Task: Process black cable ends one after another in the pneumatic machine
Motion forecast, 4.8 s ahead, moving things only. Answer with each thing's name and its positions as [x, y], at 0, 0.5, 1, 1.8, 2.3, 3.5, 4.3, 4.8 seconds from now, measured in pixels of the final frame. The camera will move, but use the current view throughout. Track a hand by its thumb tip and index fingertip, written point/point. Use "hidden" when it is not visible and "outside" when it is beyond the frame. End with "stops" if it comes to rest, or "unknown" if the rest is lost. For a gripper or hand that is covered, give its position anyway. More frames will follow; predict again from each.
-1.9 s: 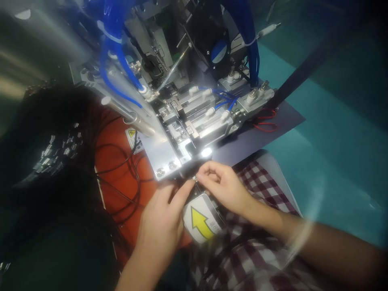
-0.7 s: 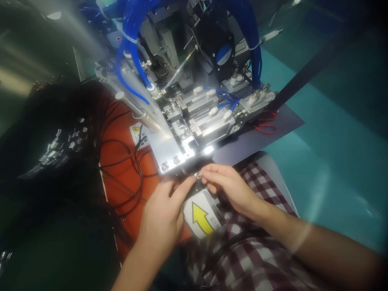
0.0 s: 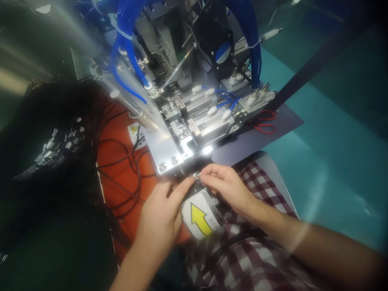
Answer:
thin black cable: [195, 177] [195, 177] [186, 183] [187, 184] [182, 184] [169, 195] stops
left hand: [178, 195]/[190, 180] [178, 194]/[191, 179] [175, 194]/[183, 186] [169, 198]/[185, 188] [166, 199]/[175, 189] [145, 211]/[159, 200] stops
right hand: [199, 177]/[201, 182] [198, 172]/[201, 180] [197, 172]/[200, 179] [197, 173]/[202, 180] [198, 173]/[201, 180] [196, 173]/[201, 180] [196, 172]/[201, 180] [199, 168]/[201, 179]

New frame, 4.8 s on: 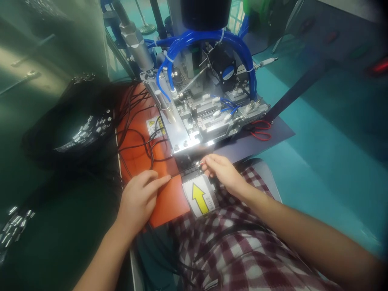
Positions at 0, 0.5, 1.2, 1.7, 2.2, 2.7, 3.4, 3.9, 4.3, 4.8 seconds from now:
thin black cable: [177, 175] [177, 176] [172, 176] [171, 175] [169, 175] [163, 157] stops
left hand: [155, 185]/[168, 178] [154, 185]/[169, 179] [155, 185]/[164, 181] [159, 198]/[167, 181] [161, 201]/[167, 182] [151, 178]/[158, 163] [152, 179]/[160, 162] stops
right hand: [202, 156]/[203, 166] [199, 159]/[203, 166] [218, 161]/[216, 168] [239, 178]/[239, 185] [253, 189]/[252, 190] [252, 189]/[250, 192] stops

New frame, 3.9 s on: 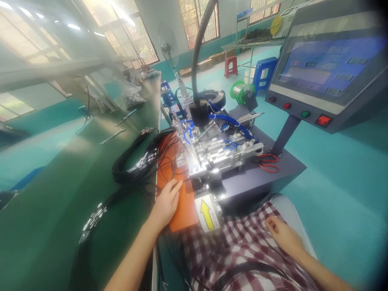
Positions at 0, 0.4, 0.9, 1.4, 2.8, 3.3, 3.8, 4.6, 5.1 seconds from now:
thin black cable: hidden hidden hidden [192, 276] [217, 230] [220, 220] [218, 222] [218, 222] [216, 223]
left hand: [177, 194]/[183, 183] [177, 193]/[183, 183] [178, 192]/[184, 182] [184, 265]/[195, 262] [215, 238]/[218, 236] [221, 225]/[223, 222] [218, 224]/[221, 220] [218, 226]/[217, 224] [212, 222]/[212, 226]
right hand: [268, 224]/[268, 229] [269, 225]/[269, 230] [269, 226]/[269, 231] [268, 227]/[269, 231] [227, 222]/[229, 228] [232, 222]/[225, 216] [235, 233]/[219, 222] [221, 224]/[224, 230] [219, 224]/[224, 232]

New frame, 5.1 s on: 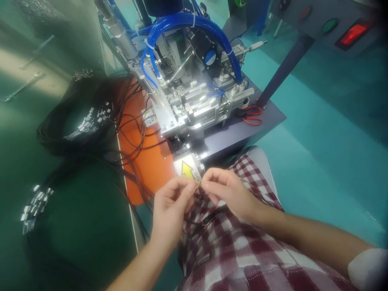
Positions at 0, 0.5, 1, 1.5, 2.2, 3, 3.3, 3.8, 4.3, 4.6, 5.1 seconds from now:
thin black cable: [198, 184] [201, 183] [203, 186] [205, 189] [210, 195] [212, 196] [210, 194] [208, 193] [205, 190] stops
left hand: [194, 184]/[195, 187] [202, 189]/[200, 188] [202, 192]/[201, 190] [204, 194]/[204, 194] [205, 204]/[213, 203] [204, 203]/[213, 199] [208, 202]/[213, 196] [208, 196]/[207, 198] [205, 193]/[202, 197] [202, 191]/[199, 192] [204, 194]/[203, 196]
right hand: [203, 184]/[209, 191] [213, 184]/[202, 177] [207, 184]/[209, 190] [208, 186]/[211, 191] [213, 191]/[215, 194] [220, 194]/[219, 201] [218, 193]/[217, 198] [210, 197]/[209, 189] [206, 193]/[209, 195] [204, 191]/[207, 194] [205, 190]/[207, 191]

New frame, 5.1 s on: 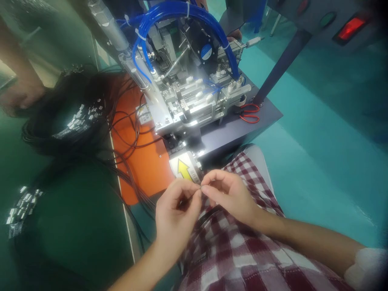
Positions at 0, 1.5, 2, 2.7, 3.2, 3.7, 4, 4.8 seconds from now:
thin black cable: [200, 187] [187, 182] [180, 173] [170, 160] [163, 161] [166, 166] [171, 164] [176, 168]
right hand: [202, 189]/[204, 189] [193, 182]/[198, 191] unknown

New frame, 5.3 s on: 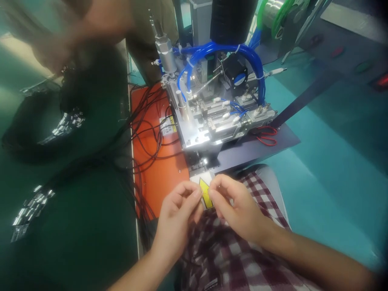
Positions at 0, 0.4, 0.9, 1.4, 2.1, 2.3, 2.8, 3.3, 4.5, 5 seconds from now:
thin black cable: [204, 192] [207, 195] [205, 194] [209, 177] [202, 166] [202, 164] stops
left hand: [201, 189]/[201, 197] [204, 194]/[203, 201] [205, 191]/[202, 197] [209, 180]/[204, 185] [197, 170]/[198, 170] [197, 168]/[199, 169] [192, 169]/[199, 165] stops
right hand: [211, 191]/[215, 201] [209, 190]/[212, 199] [208, 193]/[212, 201] [208, 175]/[212, 181] [215, 157]/[212, 162] [210, 162]/[211, 166] [208, 159]/[210, 162] stops

